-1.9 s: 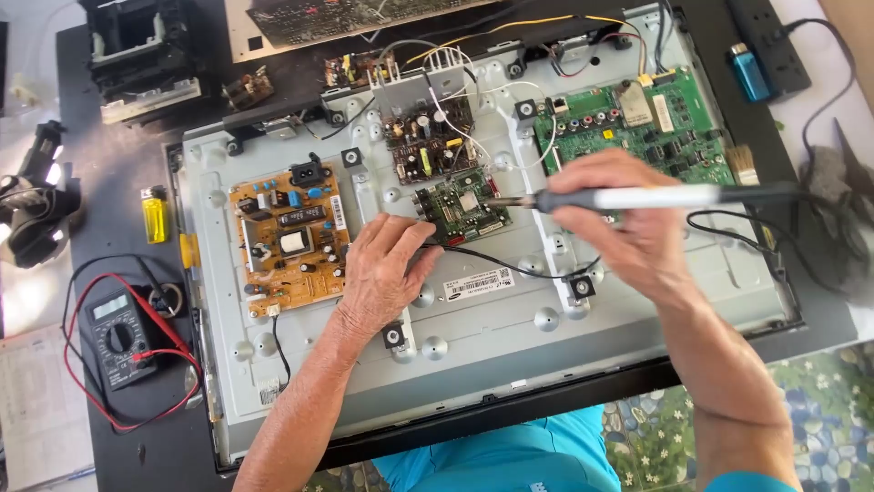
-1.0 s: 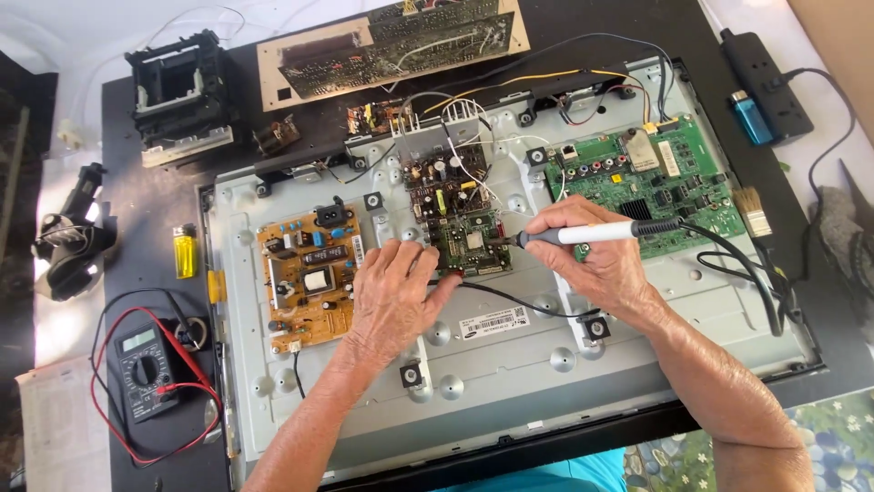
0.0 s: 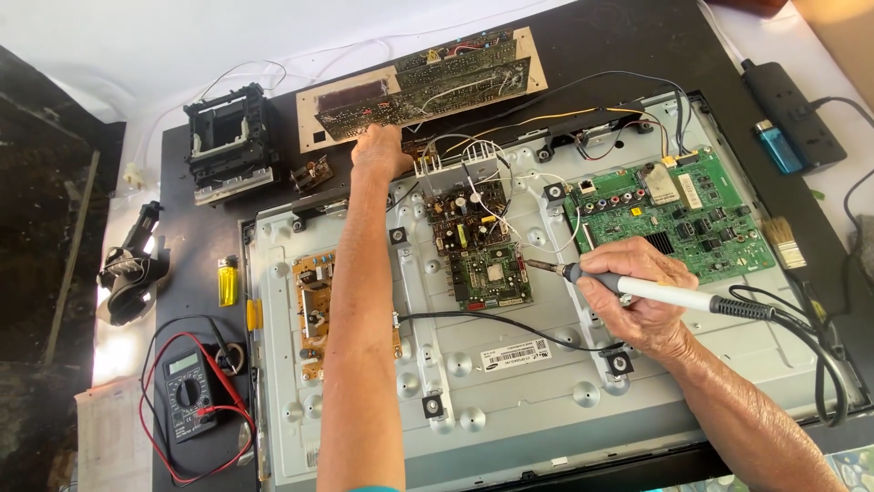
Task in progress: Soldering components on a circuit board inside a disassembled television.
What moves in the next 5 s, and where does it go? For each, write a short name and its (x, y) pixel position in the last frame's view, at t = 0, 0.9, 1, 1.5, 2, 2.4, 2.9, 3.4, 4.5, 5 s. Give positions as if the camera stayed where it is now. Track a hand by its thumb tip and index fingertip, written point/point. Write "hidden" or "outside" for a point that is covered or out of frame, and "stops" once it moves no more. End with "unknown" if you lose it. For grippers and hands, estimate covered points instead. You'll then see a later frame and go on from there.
white and grey soldering iron: (639, 287) (630, 295) (628, 296) (618, 294) (612, 300) (618, 296) (631, 245) (548, 258) (685, 278) (634, 308)
small brown circuit board with yellow transformer: (414, 150) (414, 150) (414, 150) (398, 150) (363, 94) (375, 158) (453, 308) (481, 288) (441, 298) (450, 302)
left hand: (405, 164)/(396, 145) (387, 150)/(379, 141) (389, 157)/(377, 141) (388, 165)/(376, 152) (360, 113)/(336, 100) (359, 167)/(336, 136) (445, 304)/(422, 249) (492, 339)/(423, 246) (426, 306)/(410, 332) (432, 312)/(408, 351)
right hand: (579, 273)/(586, 270) (569, 279)/(575, 274) (566, 278)/(573, 275) (564, 277)/(569, 273) (558, 283)/(567, 273) (566, 277)/(574, 269) (586, 264)/(567, 264) (508, 294)/(504, 277) (689, 290)/(612, 270) (578, 313)/(583, 290)

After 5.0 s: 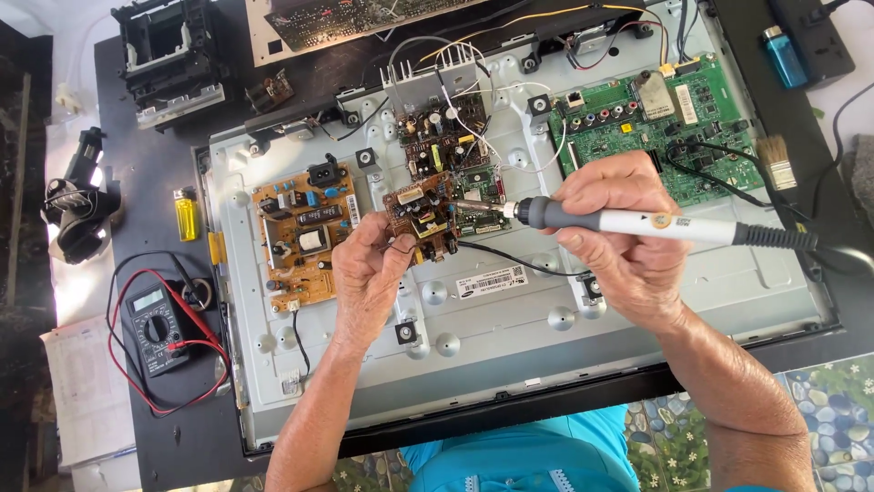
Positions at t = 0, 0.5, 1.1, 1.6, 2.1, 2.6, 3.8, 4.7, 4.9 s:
white and grey soldering iron: (628, 223) (589, 302) (605, 257) (579, 324) (576, 319) (593, 267) (581, 275) (553, 319) (536, 317)
small brown circuit board with yellow transformer: (423, 220) (432, 235) (402, 222) (402, 227) (408, 237) (411, 242) (406, 259) (401, 255) (396, 252)
left hand: (408, 237)/(383, 279) (412, 243)/(418, 245) (376, 220)/(381, 220) (371, 228)/(381, 230) (382, 233)/(390, 238) (382, 251)/(388, 250) (397, 257)/(410, 211) (372, 228)/(418, 215) (364, 227)/(409, 211)
right hand: (565, 230)/(573, 205) (509, 315)/(529, 267) (529, 244)/(535, 231) (511, 305)/(513, 287) (510, 309)/(510, 285) (536, 271)/(538, 246) (523, 293)/(526, 257) (492, 308)/(483, 293) (493, 321)/(483, 297)

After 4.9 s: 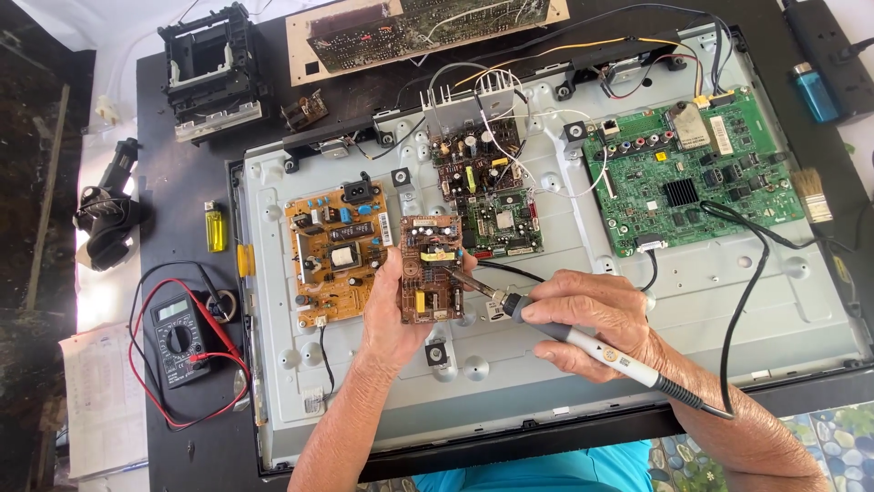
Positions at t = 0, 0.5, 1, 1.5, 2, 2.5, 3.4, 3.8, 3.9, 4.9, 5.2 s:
white and grey soldering iron: (580, 339) (589, 336) (591, 336) (595, 342) (594, 340) (591, 343) (592, 341) (588, 343) (587, 343) (560, 359) (557, 358)
small brown circuit board with yellow transformer: (432, 268) (437, 271) (437, 269) (438, 272) (445, 275) (453, 280) (458, 281) (458, 282) (458, 282) (457, 271) (457, 269)
left hand: (403, 242)/(444, 228) (401, 249)/(442, 231) (424, 255)/(443, 222) (412, 249)/(444, 228) (418, 256)/(448, 231) (425, 264)/(456, 237) stops
right hand: (534, 342)/(525, 316) (548, 331)/(533, 315) (547, 328)/(534, 313) (550, 334)/(537, 319) (553, 338)/(537, 321) (550, 344)/(535, 327) (556, 342)/(539, 324) (549, 346)/(534, 329) (547, 345)/(533, 328) (529, 352)/(521, 336) (525, 351)/(516, 336)

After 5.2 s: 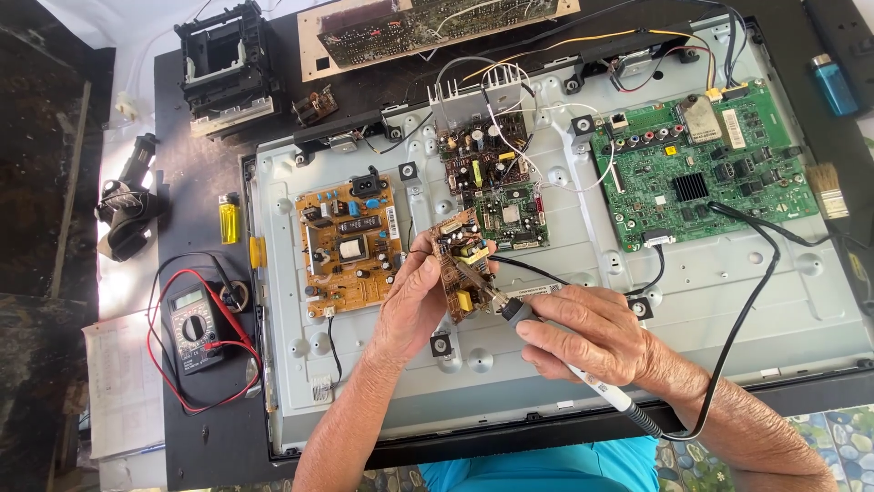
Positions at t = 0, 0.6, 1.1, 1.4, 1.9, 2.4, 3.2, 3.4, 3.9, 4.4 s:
left hand: (437, 260)/(464, 236) (449, 257)/(458, 221) (459, 260)/(461, 217) (465, 263)/(462, 219) (457, 275)/(472, 235) (451, 274)/(474, 238) (445, 273)/(467, 240) (445, 270)/(463, 237) (446, 265)/(464, 238) (445, 271)/(452, 244)
right hand: (530, 347)/(522, 331) (534, 342)/(523, 324) (547, 340)/(536, 317) (548, 344)/(536, 322) (550, 350)/(536, 330) (553, 355)/(536, 333) (554, 354)/(537, 336) (553, 349)/(539, 329) stops

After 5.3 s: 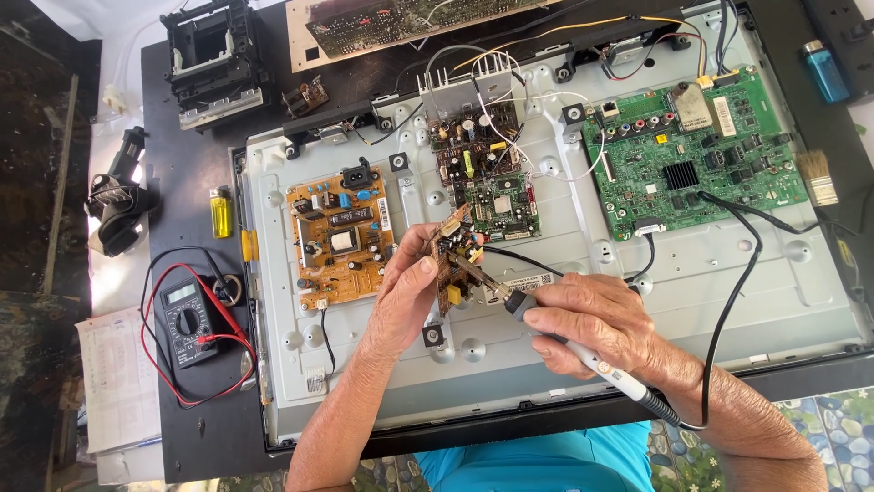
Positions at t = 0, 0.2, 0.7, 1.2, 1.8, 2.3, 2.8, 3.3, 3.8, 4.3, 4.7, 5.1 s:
white and grey soldering iron: (567, 344) (568, 346) (572, 341) (562, 328) (573, 329) (573, 328) (580, 331) (581, 330) (583, 328) (593, 324) (593, 323) (584, 321)
small brown circuit board with yellow transformer: (457, 260) (453, 256) (434, 250) (427, 250) (421, 252) (424, 257) stops
left hand: (434, 263)/(454, 237) (426, 256)/(448, 230) (401, 240)/(438, 214) (389, 232)/(443, 226) (387, 229)/(442, 230) (391, 232)/(447, 237) (392, 234)/(448, 243) (395, 236)/(452, 246) (394, 240)/(448, 240) (393, 244)/(440, 232) (397, 244)/(441, 230) (398, 246)/(434, 227)
right hand: (538, 338)/(525, 319) (542, 342)/(527, 321) (541, 334)/(528, 316) (533, 323)/(524, 305) (544, 320)/(535, 302) (541, 320)/(529, 302) (545, 319)/(533, 301) (552, 319)/(539, 302) (556, 320)/(543, 302) (568, 312)/(551, 295) (564, 309)/(550, 292) (556, 308)/(542, 296)

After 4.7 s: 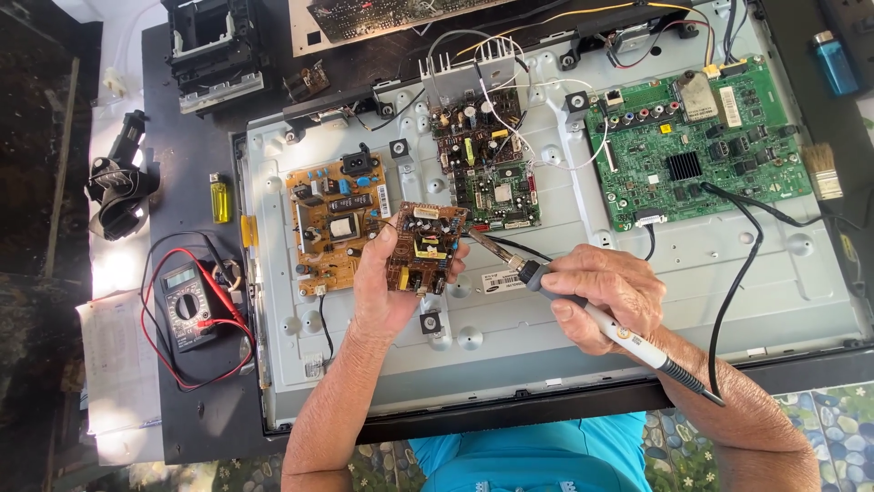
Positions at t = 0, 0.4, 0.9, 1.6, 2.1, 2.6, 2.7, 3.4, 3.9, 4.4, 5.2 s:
white and grey soldering iron: (590, 310) (582, 308) (600, 289) (552, 324) (590, 312) (590, 309) (588, 309) (574, 320) (592, 309) (574, 309) (589, 309)
left hand: (396, 229)/(440, 217) (397, 231)/(434, 213) (416, 234)/(441, 219) (385, 236)/(434, 220) (392, 234)/(441, 222) stops
right hand: (561, 296)/(548, 279) (553, 294)/(539, 282) (572, 273)/(559, 263) (528, 310)/(521, 304) (562, 296)/(549, 287) (561, 292)/(549, 282) (558, 292)/(546, 282) (553, 303)/(541, 292) (563, 291)/(548, 281) (543, 287)/(534, 277) (559, 293)/(547, 283)

